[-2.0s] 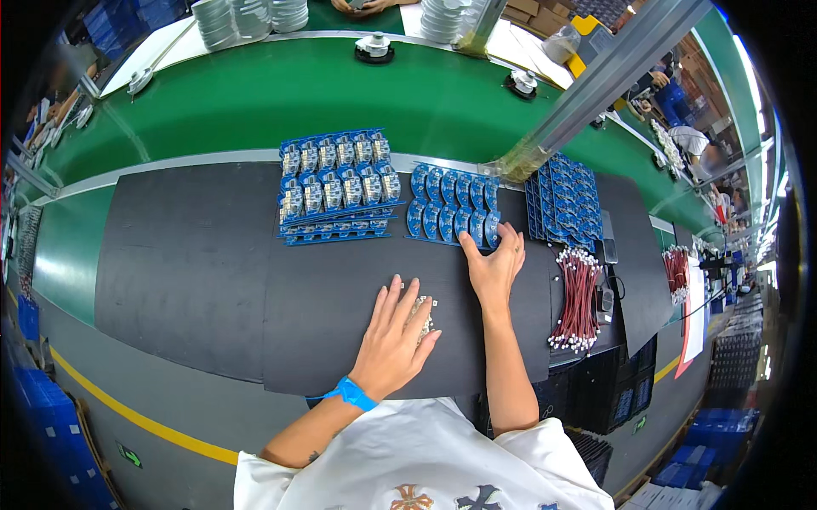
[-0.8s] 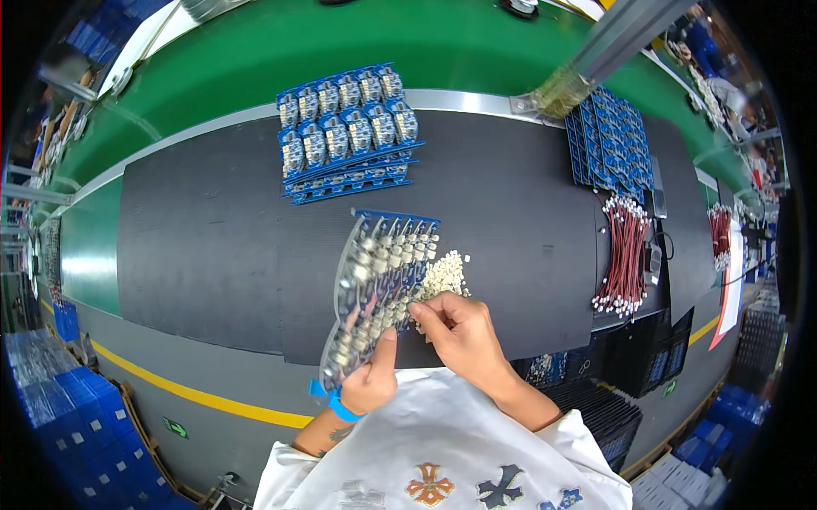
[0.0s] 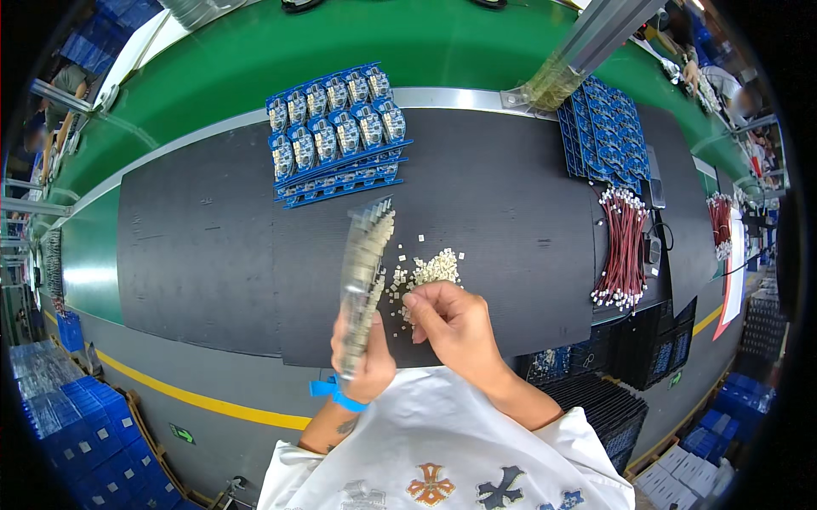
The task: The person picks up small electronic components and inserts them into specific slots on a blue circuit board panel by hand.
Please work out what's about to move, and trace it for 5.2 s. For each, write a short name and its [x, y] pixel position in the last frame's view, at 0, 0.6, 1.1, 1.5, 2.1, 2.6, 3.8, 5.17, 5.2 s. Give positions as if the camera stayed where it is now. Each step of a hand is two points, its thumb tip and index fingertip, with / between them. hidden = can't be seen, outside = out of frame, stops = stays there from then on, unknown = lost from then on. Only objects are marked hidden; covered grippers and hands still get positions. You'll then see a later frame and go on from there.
blue circuit board panel: [365, 280] [348, 268] [392, 281] [384, 275] [368, 267] [396, 271] [369, 294] [347, 296] [350, 298]
left hand: [376, 321]/[374, 298] [367, 311]/[358, 281] [380, 315]/[376, 275] [378, 319]/[378, 280] [363, 312]/[362, 276] [386, 316]/[381, 271] [379, 334]/[346, 282] [359, 312]/[332, 294] [362, 310]/[337, 295]
right hand: [409, 303]/[410, 301] [399, 306]/[398, 303] [390, 314]/[386, 313] [391, 311]/[384, 307] [403, 307]/[399, 306] [398, 317]/[390, 310] [375, 366]/[369, 357] [416, 276]/[412, 281] [414, 278]/[411, 283]

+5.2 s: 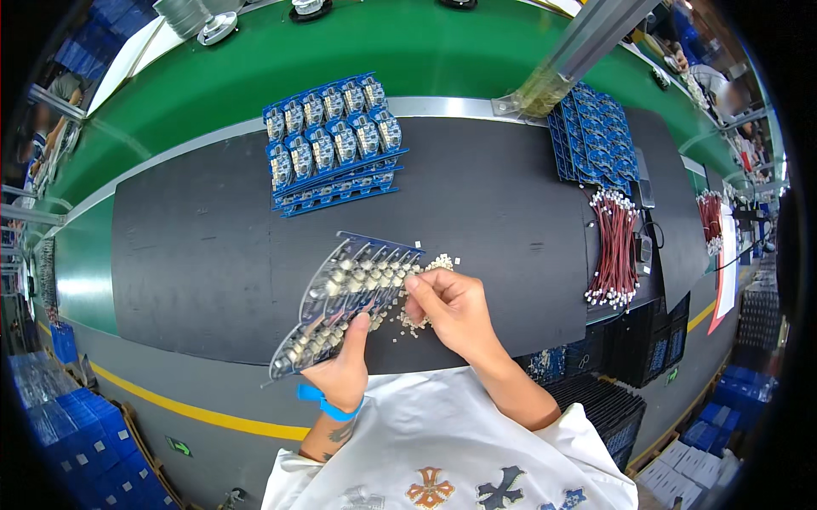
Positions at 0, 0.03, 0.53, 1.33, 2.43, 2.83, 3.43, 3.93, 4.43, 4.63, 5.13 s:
blue circuit board panel: [345, 303] [347, 305] [356, 320] [345, 301] [389, 312] [384, 300] [341, 282] [341, 278] [365, 298] [367, 296] [371, 294]
left hand: [357, 319]/[329, 301] [359, 317]/[335, 302] [370, 320]/[352, 313] [358, 313]/[348, 307] [380, 314]/[375, 305] [374, 313]/[367, 300] [358, 304]/[343, 287] [375, 341]/[328, 281] [383, 346]/[357, 303] [381, 345]/[357, 303] [377, 331]/[366, 307]
right hand: [412, 282]/[407, 286] [410, 283]/[406, 289] [405, 280]/[403, 282] [403, 287]/[402, 290] [423, 288]/[408, 289] [423, 290]/[419, 287] [442, 292]/[428, 293] [410, 310]/[417, 288] [406, 310]/[411, 292] [404, 301]/[410, 282] [394, 308]/[399, 282]

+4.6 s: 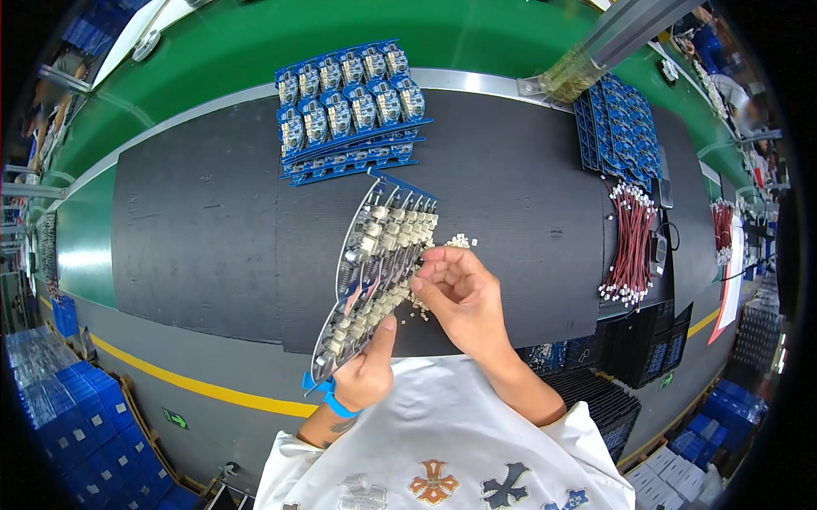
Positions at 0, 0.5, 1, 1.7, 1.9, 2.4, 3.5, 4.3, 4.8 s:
blue circuit board panel: [378, 274] [383, 272] [378, 270] [384, 264] [387, 259] [392, 259] [398, 254] [405, 255] [365, 265]
left hand: [390, 328]/[367, 282] [387, 313]/[377, 287] [385, 310]/[379, 285] [385, 305]/[378, 272] [382, 304]/[379, 270] [383, 303]/[385, 264] [386, 303]/[387, 257] [383, 308]/[377, 252] [386, 316]/[352, 273]
right hand: [417, 282]/[425, 262] [406, 289]/[413, 262] [406, 282]/[412, 258] [400, 284]/[407, 255] [399, 292]/[407, 258] [399, 288]/[404, 255] [406, 287]/[410, 251] [420, 292]/[422, 253] [439, 243]/[444, 224]

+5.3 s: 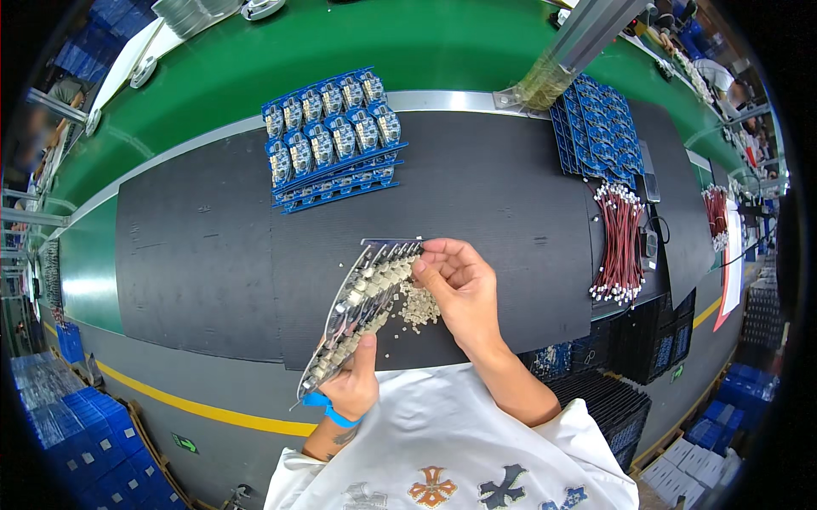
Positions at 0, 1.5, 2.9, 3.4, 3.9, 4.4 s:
blue circuit board panel: [360, 310] [376, 320] [377, 314] [376, 313] [378, 310] [380, 309]
left hand: [369, 336]/[351, 320] [376, 336]/[366, 317] [370, 333]/[366, 315] [368, 330]/[366, 310] stops
right hand: [419, 264]/[425, 248] [412, 269]/[417, 241] stops

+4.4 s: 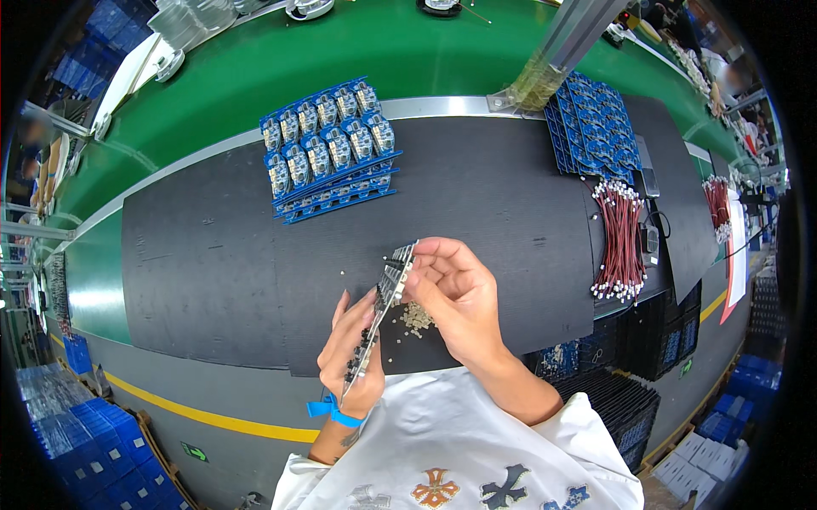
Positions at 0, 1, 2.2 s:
right hand: [410, 278]/[412, 249] [412, 275]/[414, 246] [433, 273]/[432, 241]

